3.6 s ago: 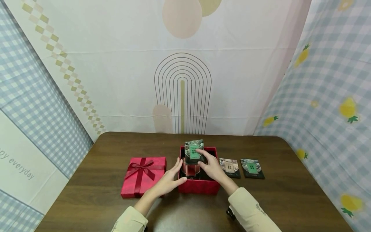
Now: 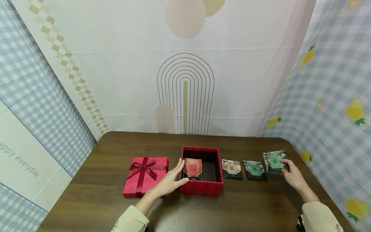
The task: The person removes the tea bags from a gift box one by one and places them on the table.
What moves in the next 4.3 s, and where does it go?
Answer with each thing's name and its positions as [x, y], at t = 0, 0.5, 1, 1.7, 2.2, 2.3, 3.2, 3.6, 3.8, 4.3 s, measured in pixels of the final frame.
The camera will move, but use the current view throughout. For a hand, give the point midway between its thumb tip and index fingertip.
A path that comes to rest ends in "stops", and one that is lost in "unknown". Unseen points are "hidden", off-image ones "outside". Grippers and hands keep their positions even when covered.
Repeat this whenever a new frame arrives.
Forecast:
green tea bag: [275, 162] [280, 168] [278, 169] stops
right hand: [282, 165] [289, 169] [288, 170] [286, 168] [274, 159] [268, 157] [235, 152] [225, 152] [222, 152] [212, 150]

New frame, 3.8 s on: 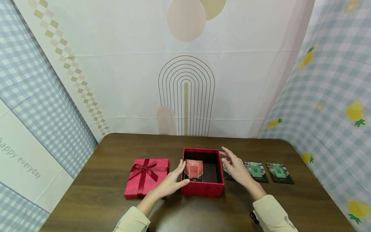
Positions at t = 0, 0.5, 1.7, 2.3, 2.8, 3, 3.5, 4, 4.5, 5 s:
red tea bag: [194, 171] [194, 171] [194, 171] [194, 170] [194, 170] [194, 169] [193, 168] [192, 166] [196, 161] [199, 156]
right hand: [223, 153] [213, 151] [200, 164] [198, 169] [197, 168] [196, 168] [193, 170] [194, 166] [200, 160] [204, 156]

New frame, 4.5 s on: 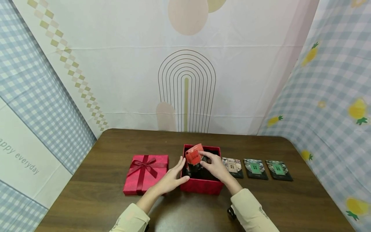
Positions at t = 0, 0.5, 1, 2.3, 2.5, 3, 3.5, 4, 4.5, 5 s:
red tea bag: [196, 158] [199, 154] [202, 152] [223, 163] [227, 164] [236, 168] [240, 174] [237, 183] [235, 185] [235, 187]
right hand: [200, 157] [204, 153] [208, 152] [230, 163] [234, 164] [243, 167] [247, 173] [244, 181] [243, 186] [243, 191]

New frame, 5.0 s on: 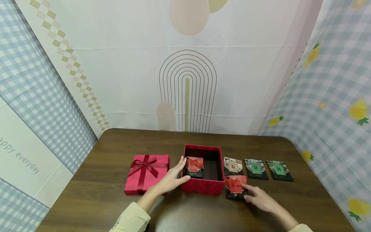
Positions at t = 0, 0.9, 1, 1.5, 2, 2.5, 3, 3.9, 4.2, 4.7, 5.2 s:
right hand: [243, 191] [244, 190] [243, 191] [245, 193] [236, 175] [221, 168] [204, 163] [198, 168] unknown

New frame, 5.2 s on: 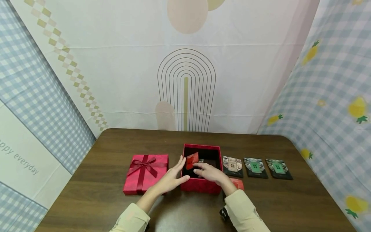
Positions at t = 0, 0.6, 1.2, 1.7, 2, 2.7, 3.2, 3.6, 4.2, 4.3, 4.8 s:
red tea bag: [193, 164] [194, 162] [195, 161] [197, 156] [197, 153] [206, 153] [218, 159] [233, 163] [249, 170] [252, 173] [260, 184]
right hand: [195, 167] [197, 163] [202, 160] [205, 155] [206, 154] [217, 155] [229, 161] [243, 165] [261, 174] [264, 176] [272, 187]

